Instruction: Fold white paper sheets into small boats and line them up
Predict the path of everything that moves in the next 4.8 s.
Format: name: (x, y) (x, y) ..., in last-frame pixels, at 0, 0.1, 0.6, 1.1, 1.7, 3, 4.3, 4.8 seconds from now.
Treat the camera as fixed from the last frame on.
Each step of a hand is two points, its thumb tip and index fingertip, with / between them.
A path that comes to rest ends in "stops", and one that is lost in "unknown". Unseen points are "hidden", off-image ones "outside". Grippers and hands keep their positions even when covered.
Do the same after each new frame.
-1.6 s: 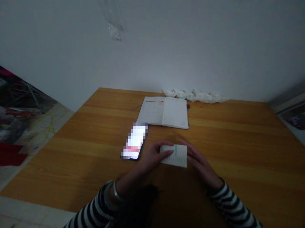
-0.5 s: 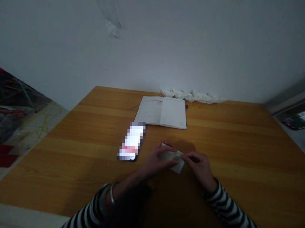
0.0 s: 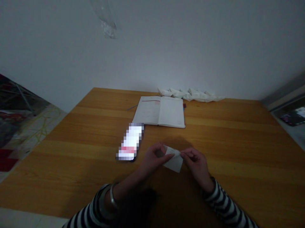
left hand: (174, 155)/(165, 157) (174, 156)/(169, 154) (170, 151)/(166, 155) (169, 151)/(165, 152) (169, 152)/(171, 151) (173, 155)/(174, 156) (166, 147)/(164, 152) (174, 155)/(171, 161)
right hand: (180, 153)/(180, 156) (179, 154)/(179, 158) (176, 157)/(174, 156) (177, 156)/(175, 157) (178, 155)/(173, 159) (177, 155)/(175, 157) (172, 165)/(170, 160) (174, 162)/(171, 163)

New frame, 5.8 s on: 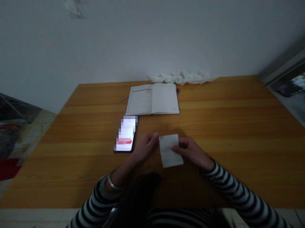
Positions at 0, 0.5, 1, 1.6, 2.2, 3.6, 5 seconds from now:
folded white paper sheet: (171, 151) (170, 151) (166, 143) (171, 136) (172, 133) stops
left hand: (162, 136)/(161, 147) (164, 135)/(160, 152) (162, 132)/(160, 140) (160, 139)/(165, 135) (161, 135)/(162, 136) (161, 132)/(160, 133) (164, 132)/(160, 132)
right hand: (171, 148)/(167, 149) (171, 149)/(168, 151) (171, 144)/(173, 147) (177, 141)/(176, 142) (175, 137)/(176, 140) (174, 135)/(175, 138) (174, 135)/(174, 137)

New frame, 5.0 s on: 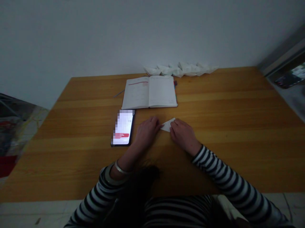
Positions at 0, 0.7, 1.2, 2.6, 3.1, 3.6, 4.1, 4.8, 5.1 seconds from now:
folded white paper sheet: (168, 125) (168, 125) (170, 125) (169, 123) (168, 125) (175, 121) (165, 125) (167, 125) (163, 126)
left hand: (161, 126)/(157, 126) (159, 127)/(161, 123) (160, 128)/(168, 126) (165, 131)/(165, 128) (163, 131)/(167, 127) (149, 119)/(151, 117) (162, 128)/(163, 115) (166, 143)/(166, 119) (158, 128)/(163, 123)
right hand: (172, 128)/(172, 129) (173, 127)/(172, 128) (172, 133)/(169, 130) (176, 130)/(170, 126) (170, 128)/(167, 128) (182, 119)/(179, 123) (169, 126)/(165, 121) (173, 129)/(168, 118) (169, 137)/(165, 124)

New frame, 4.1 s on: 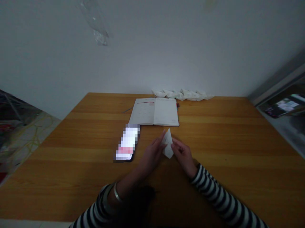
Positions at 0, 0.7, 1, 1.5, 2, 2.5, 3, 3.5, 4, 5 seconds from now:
left hand: (165, 146)/(166, 134) (168, 161)/(169, 138) (161, 146)/(166, 142) (161, 148)/(165, 148) (160, 148)/(163, 149) (165, 144)/(159, 149) (165, 141)/(157, 140) (167, 142)/(164, 141) (164, 141)/(164, 140) (161, 144)/(163, 135)
right hand: (171, 145)/(168, 139) (176, 148)/(171, 137) (172, 156)/(169, 142) (176, 149)/(175, 149) (177, 150)/(176, 150) (172, 145)/(175, 150) (171, 143)/(175, 142) (169, 144)/(171, 139) (165, 148)/(167, 137) (173, 143)/(166, 135)

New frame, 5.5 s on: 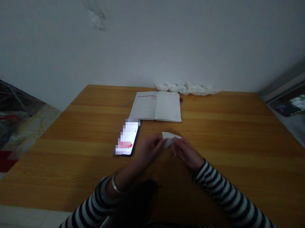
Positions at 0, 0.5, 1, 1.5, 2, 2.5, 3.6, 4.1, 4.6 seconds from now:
left hand: (165, 140)/(165, 145) (167, 139)/(166, 139) (166, 139)/(167, 140) (164, 141)/(168, 139) (165, 139)/(165, 138) (165, 142)/(167, 144) (166, 137)/(169, 143) (165, 140)/(166, 148) (164, 139)/(165, 147)
right hand: (174, 138)/(172, 148) (173, 139)/(170, 141) (174, 138)/(172, 139) (175, 141)/(171, 140) (176, 143)/(168, 143) (170, 141)/(169, 146) (175, 135)/(171, 138) (172, 137)/(172, 146) (172, 140)/(167, 141)

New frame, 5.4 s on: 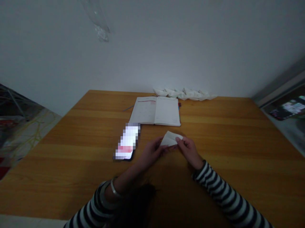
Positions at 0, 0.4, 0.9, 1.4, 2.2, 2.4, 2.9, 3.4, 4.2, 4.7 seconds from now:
folded white paper sheet: (171, 139) (170, 137) (167, 140) (165, 140) (162, 142) (166, 143) (169, 140) (166, 141) stops
left hand: (167, 145)/(168, 138) (167, 146)/(167, 135) (163, 140)/(163, 136) (161, 140)/(166, 134) (161, 145)/(165, 138) (164, 145)/(168, 144) (163, 142)/(164, 133) (164, 150)/(166, 141) (162, 149)/(163, 145) (162, 149)/(163, 144)
right hand: (176, 138)/(171, 143) (176, 138)/(172, 134) (168, 148)/(167, 134) (166, 148)/(164, 135) (167, 150)/(164, 139) (170, 147)/(165, 141) (176, 139)/(172, 131) (171, 150)/(168, 139) (170, 151)/(168, 142) (170, 151)/(169, 142)

